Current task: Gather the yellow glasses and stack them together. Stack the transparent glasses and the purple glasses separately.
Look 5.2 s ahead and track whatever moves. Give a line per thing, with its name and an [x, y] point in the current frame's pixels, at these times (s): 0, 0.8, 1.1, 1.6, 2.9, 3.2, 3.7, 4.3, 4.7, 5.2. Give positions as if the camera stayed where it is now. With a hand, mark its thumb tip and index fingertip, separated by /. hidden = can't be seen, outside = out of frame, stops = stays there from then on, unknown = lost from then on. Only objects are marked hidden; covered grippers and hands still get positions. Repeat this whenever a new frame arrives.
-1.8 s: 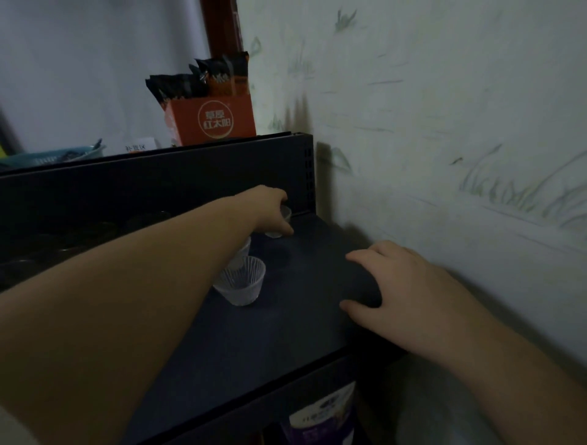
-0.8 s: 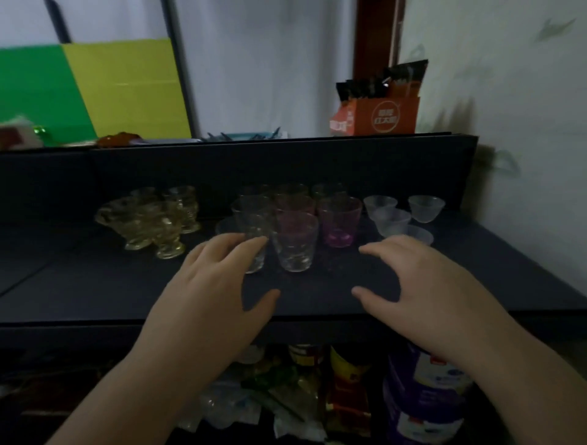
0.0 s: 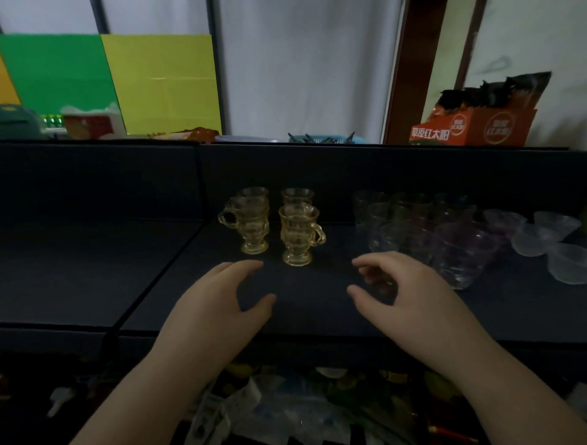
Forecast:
yellow glass mug: [251, 225] [256, 225] [261, 227] [262, 228] [261, 229] [259, 226] [264, 225] [265, 220] stops
yellow glass mug: [298, 235] [296, 231] [301, 230] [303, 230] [297, 229] [296, 224] [297, 217] stops
transparent glass: [390, 248] [390, 248] [390, 248] [390, 248] [390, 248] [390, 248] [390, 248] [390, 248] [412, 254] [411, 254]
transparent glass: [461, 257] [461, 257] [461, 257] [461, 257] [461, 257] [461, 257] [461, 257] [461, 257] [459, 258] [449, 261]
left hand: [275, 295]/[266, 251] [258, 220]/[243, 193] [257, 218]/[248, 195] [248, 207]/[246, 181] [266, 231]/[282, 189] [266, 223]/[280, 190] [271, 223]/[280, 185] [443, 277]/[441, 215] [434, 269]/[431, 217] [434, 275]/[433, 219]
right hand: [349, 290]/[346, 258] [282, 225]/[300, 198] [283, 222]/[305, 196] [278, 190]/[305, 188] [285, 223]/[290, 195] [286, 218]/[290, 194] [298, 228]/[304, 204] [496, 284]/[487, 224] [475, 269]/[460, 218] [445, 267]/[432, 215]

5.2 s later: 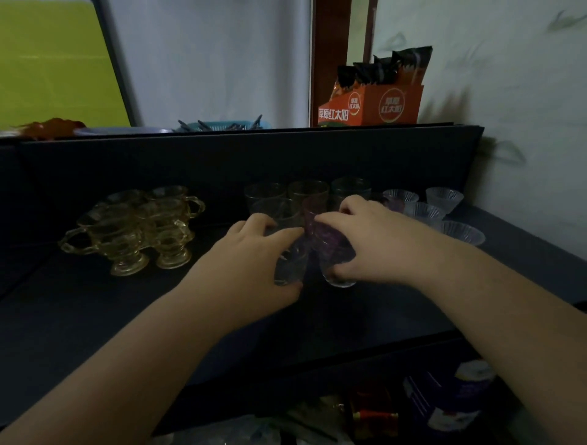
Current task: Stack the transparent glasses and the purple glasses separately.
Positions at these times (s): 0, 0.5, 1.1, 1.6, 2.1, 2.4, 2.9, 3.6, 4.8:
transparent glass: [290, 259] [285, 255] [291, 225] [285, 171] [280, 203] [270, 210] [269, 210] [258, 216] [276, 202]
transparent glass: [338, 257] [345, 262] [376, 215] [376, 168] [343, 148] [307, 151] [267, 167] [266, 194] [286, 186]
transparent glass: [274, 234] [274, 234] [274, 234] [274, 234] [274, 234] [274, 234] [269, 246] [257, 252] [280, 246]
purple glass: [318, 222] [318, 222] [318, 222] [318, 222] [318, 222] [318, 222] [318, 222] [318, 222] [342, 220]
left hand: [309, 284]/[308, 216] [309, 283]/[301, 212] [321, 246]/[297, 166] [310, 181]/[274, 124] [301, 213]/[274, 169] [289, 212]/[263, 174] [288, 214]/[256, 177] [277, 220]/[245, 182] [353, 231]/[356, 191]
right hand: [325, 270]/[313, 210] [329, 277]/[320, 218] [363, 231]/[353, 168] [361, 173]/[368, 117] [324, 146]/[339, 104] [287, 150]/[300, 115] [248, 171]/[257, 136] [250, 200]/[255, 166] [377, 242]/[349, 192]

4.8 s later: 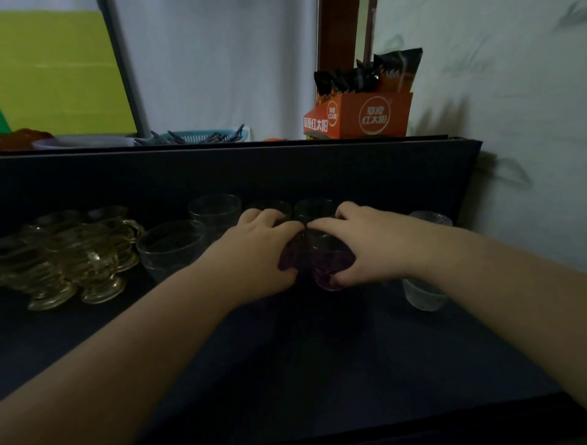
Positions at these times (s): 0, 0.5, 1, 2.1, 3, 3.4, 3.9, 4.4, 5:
transparent glass: [172, 246] [172, 246] [172, 246] [172, 246] [172, 246] [177, 251] [157, 210] [192, 149] [205, 189]
transparent glass: [171, 271] [171, 271] [171, 271] [171, 271] [171, 271] [195, 286] [180, 255] [207, 187] [214, 212]
purple glass: [292, 254] [282, 232] [282, 178] [288, 212] [274, 221] stops
purple glass: [330, 261] [334, 263] [355, 179] [321, 211] [330, 212] [328, 212] [350, 160] [284, 152] [273, 185]
green tumbler: [315, 209] [315, 209] [315, 209] [315, 209] [315, 209] [329, 245] [333, 194] [275, 190] [271, 207]
left hand: [301, 269]/[309, 220] [299, 243]/[303, 189] [298, 186]/[295, 142] [303, 218]/[297, 188] [211, 257]/[164, 204] [213, 265]/[161, 233] [201, 226]/[168, 204] [226, 162]/[200, 147] [232, 202]/[202, 184]
right hand: [327, 284]/[303, 220] [325, 284]/[305, 220] [342, 199]/[332, 134] [311, 212]/[305, 183] [315, 239]/[333, 204] [316, 234]/[335, 213] [328, 168]/[340, 150] [263, 165]/[283, 146] [249, 204]/[281, 175]

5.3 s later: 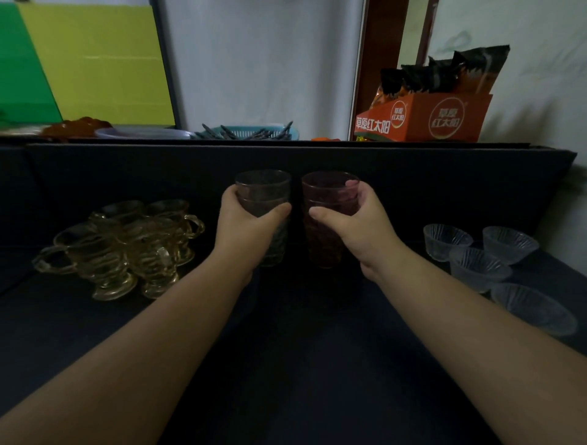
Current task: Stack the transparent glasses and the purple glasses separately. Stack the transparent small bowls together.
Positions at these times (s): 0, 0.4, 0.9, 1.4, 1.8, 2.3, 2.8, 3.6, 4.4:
transparent glass: [263, 190] [251, 188] stops
transparent glass: [275, 233] [268, 232] [255, 224] stops
transparent glass: [269, 214] [254, 212] [254, 207] stops
transparent glass: [273, 254] [267, 252] [255, 247] stops
purple glass: [325, 231] [307, 229] [307, 222] stops
purple glass: [330, 192] [309, 189] stops
yellow tumbler: [325, 256] [306, 252] [310, 247] stops
green tumbler: [327, 213] [308, 210] [307, 205] stops
small transparent ribbed bowl: [509, 244] [509, 244] [509, 244] [509, 244] [501, 241] [531, 222] [476, 206] [440, 234] [368, 199]
small transparent ribbed bowl: [447, 241] [447, 241] [447, 241] [447, 241] [447, 241] [447, 241] [447, 241] [440, 245] [369, 209]
small transparent ribbed bowl: [479, 269] [479, 269] [479, 269] [479, 269] [479, 269] [479, 269] [470, 273] hidden [373, 247]
small transparent ribbed bowl: [536, 309] [536, 309] [536, 309] [536, 309] [533, 321] [499, 247] [476, 262] hidden [362, 232]
left hand: [288, 203]/[250, 180] [278, 210]/[229, 187] [445, 311]/[429, 218] outside outside [544, 271]/[526, 229] [519, 283]/[498, 249] [387, 239]/[376, 211] [339, 284]/[329, 233]
right hand: [310, 210]/[340, 180] [290, 210]/[311, 182] [463, 257]/[470, 207] outside/[577, 247] [493, 257]/[491, 212] [519, 240]/[515, 202] [462, 218]/[461, 181] [433, 252]/[426, 214] [358, 216]/[357, 181]

